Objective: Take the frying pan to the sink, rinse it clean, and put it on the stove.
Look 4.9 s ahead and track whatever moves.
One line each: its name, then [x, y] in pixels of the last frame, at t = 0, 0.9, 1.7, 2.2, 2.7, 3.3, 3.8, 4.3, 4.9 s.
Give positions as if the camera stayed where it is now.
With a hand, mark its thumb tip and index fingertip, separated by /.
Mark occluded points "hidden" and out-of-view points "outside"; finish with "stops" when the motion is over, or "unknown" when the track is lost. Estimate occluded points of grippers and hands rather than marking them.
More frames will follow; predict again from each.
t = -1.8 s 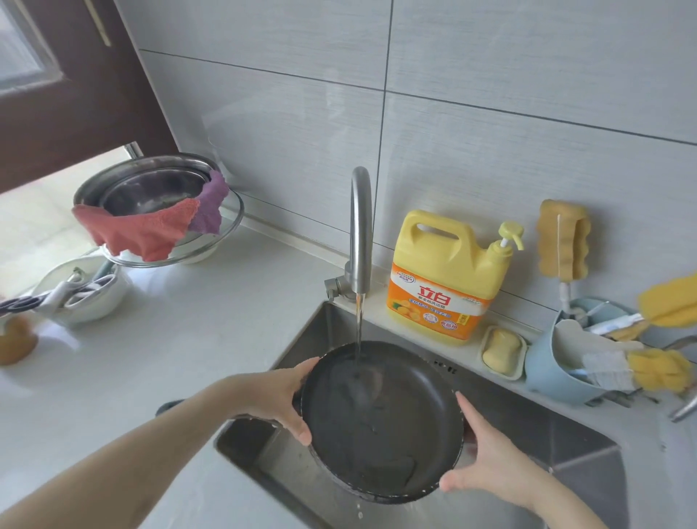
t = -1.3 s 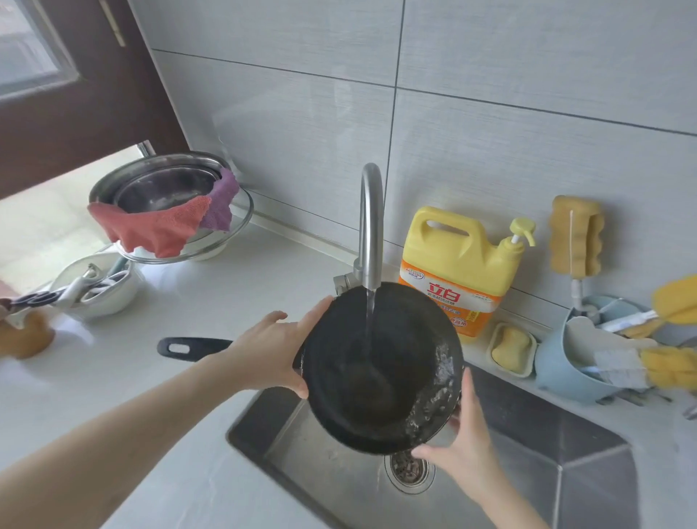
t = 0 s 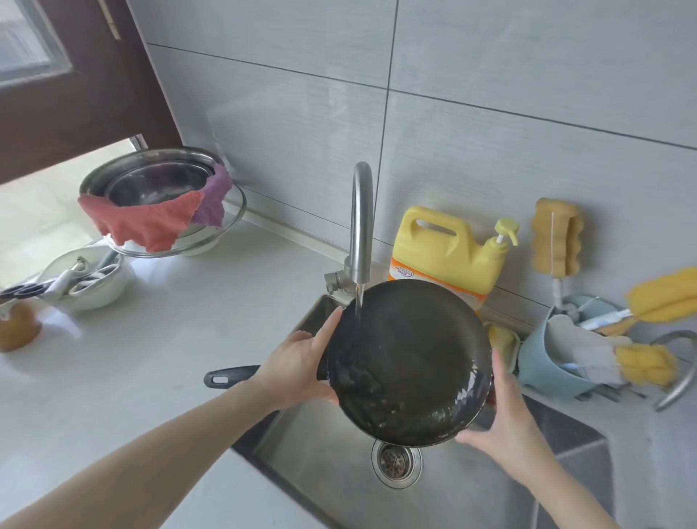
black frying pan: [409, 363] [446, 362] [341, 361] [381, 362] [390, 365] [330, 360] [369, 364] [438, 370] [392, 374]
left hand: [345, 399]/[338, 303] [370, 391]/[356, 321] [291, 399]/[255, 339] [324, 390]/[298, 329] [331, 397]/[307, 328] [280, 398]/[246, 336] [312, 401]/[290, 328] [365, 410]/[358, 326] [336, 417]/[313, 333]
right hand: [445, 438]/[493, 346] [481, 437]/[544, 362] [393, 414]/[424, 337] [427, 435]/[464, 344] [431, 443]/[470, 350] [382, 419]/[412, 332] [412, 431]/[449, 348] [478, 451]/[536, 364] [438, 441]/[479, 352]

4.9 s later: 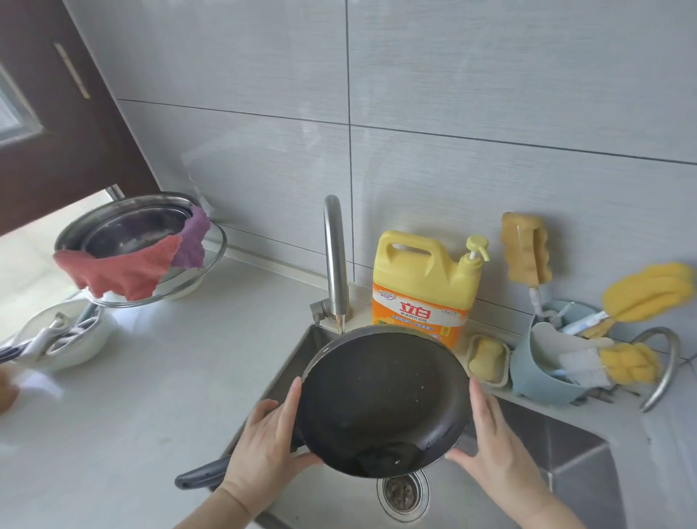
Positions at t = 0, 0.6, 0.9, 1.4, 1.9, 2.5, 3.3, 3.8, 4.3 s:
black frying pan: [383, 402] [341, 399] [388, 398] [380, 396] [338, 400] [438, 390] [394, 398] [325, 397] [388, 392]
left hand: [330, 454]/[299, 369] [292, 449]/[254, 381] [334, 443]/[300, 367] [326, 441]/[293, 367] [290, 455]/[255, 375] [365, 431]/[347, 355] [333, 442]/[307, 369] [275, 445]/[236, 383] [331, 432]/[299, 363]
right hand: [438, 467]/[467, 370] [400, 461]/[420, 363] [439, 475]/[464, 370] [434, 471]/[454, 371] [397, 442]/[429, 370] [484, 461]/[531, 378] [446, 459]/[482, 372] [384, 438]/[409, 360] [439, 451]/[472, 364]

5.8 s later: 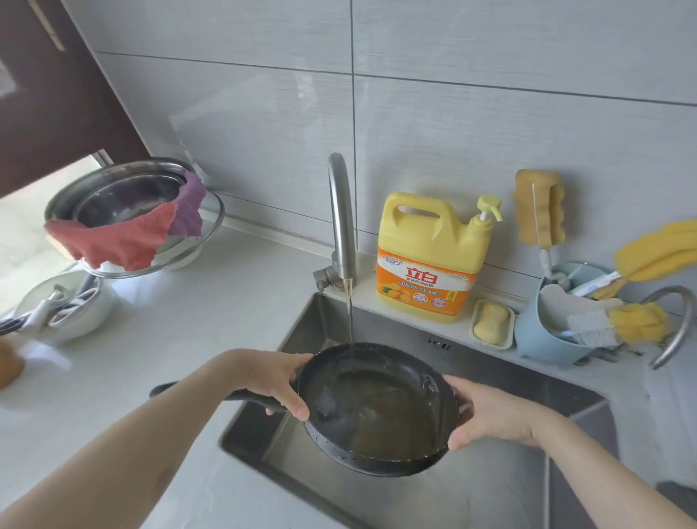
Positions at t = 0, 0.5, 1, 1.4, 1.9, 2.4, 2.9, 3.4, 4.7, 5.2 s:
black frying pan: [377, 409] [360, 365] [397, 379] [383, 368] [438, 361] [505, 309] [541, 284] [481, 374] [445, 461] [447, 462]
left hand: [302, 419]/[332, 372] [298, 379]/[323, 291] [317, 408]/[339, 332] [317, 396]/[333, 300] [373, 400]/[359, 300] [387, 344]/[358, 271] [380, 320]/[337, 249] [408, 414]/[392, 312] [391, 480]/[400, 404] [312, 315]/[313, 313]
right hand: [448, 450]/[423, 389] [398, 451]/[422, 356] [475, 424]/[442, 339] [436, 445]/[447, 338] [489, 432]/[537, 333] [560, 370]/[661, 311] [587, 357]/outside [532, 454]/[602, 357] [483, 523]/[507, 446] [483, 523]/[513, 444]

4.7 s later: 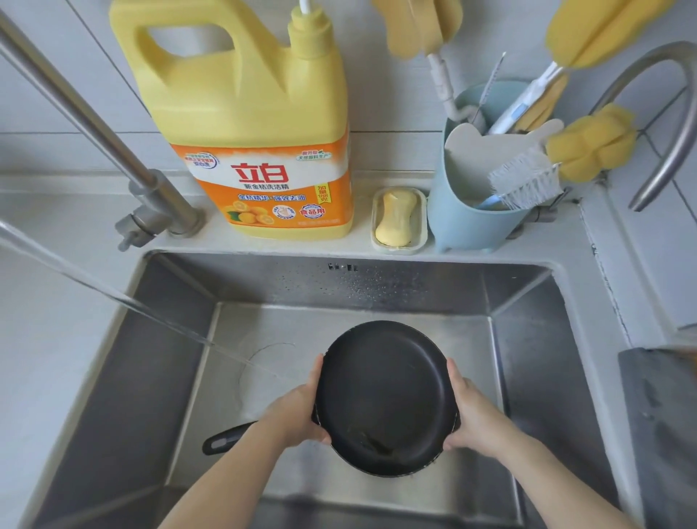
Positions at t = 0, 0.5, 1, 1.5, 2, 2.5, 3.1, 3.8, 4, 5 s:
black frying pan: [387, 398] [389, 398] [388, 398] [385, 397] [376, 400] [352, 408] [359, 362] hidden hidden hidden
left hand: [329, 445]/[322, 352] [122, 292]/[126, 287] [120, 231]/[146, 228] [334, 443]/[313, 351] [324, 451]/[313, 355] [266, 496]/[265, 337] unknown
right hand: [439, 448]/[450, 354] [439, 448]/[456, 352] [436, 449]/[451, 351] [434, 454]/[451, 355] [429, 458]/[444, 350] [442, 494]/[456, 332] unknown

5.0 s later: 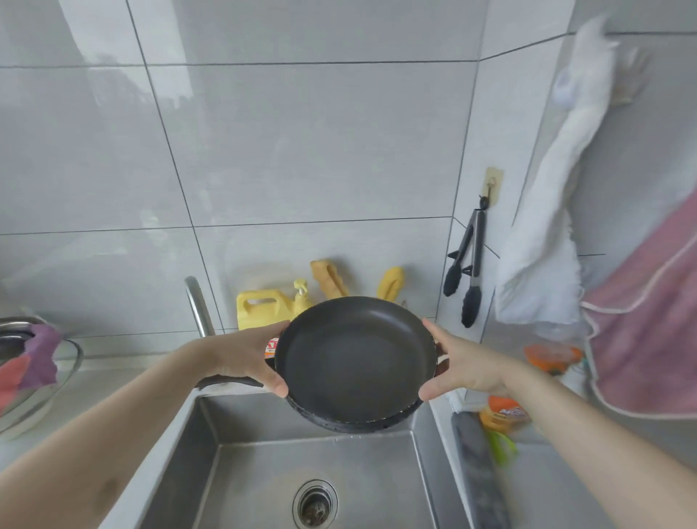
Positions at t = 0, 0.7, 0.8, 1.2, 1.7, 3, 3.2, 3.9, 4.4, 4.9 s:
black frying pan: [355, 362] outside outside hidden hidden hidden hidden hidden hidden hidden
left hand: [285, 395]/[309, 335] outside outside unknown
right hand: [422, 399]/[403, 321] outside unknown

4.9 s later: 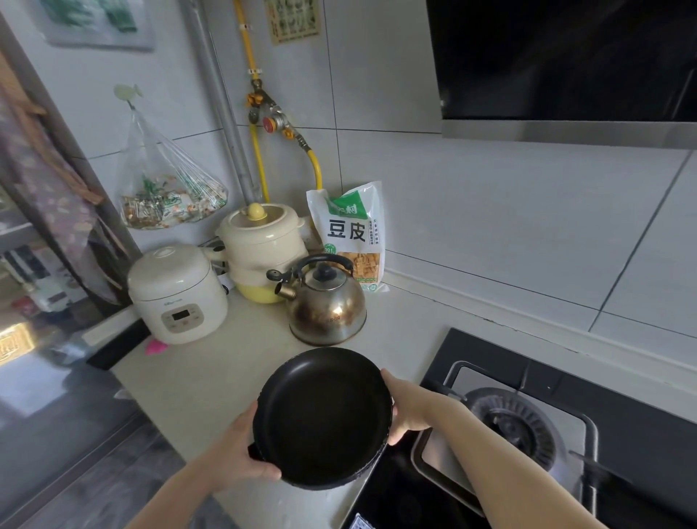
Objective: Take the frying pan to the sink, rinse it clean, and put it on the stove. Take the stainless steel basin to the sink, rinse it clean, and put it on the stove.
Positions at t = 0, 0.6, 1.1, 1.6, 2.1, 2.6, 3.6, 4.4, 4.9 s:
left hand: [281, 477]/[281, 399] [319, 434]/[284, 375] [445, 394]/[382, 322] outside/[607, 449] unknown
right hand: [385, 436]/[373, 370] [422, 427]/[439, 355] outside unknown

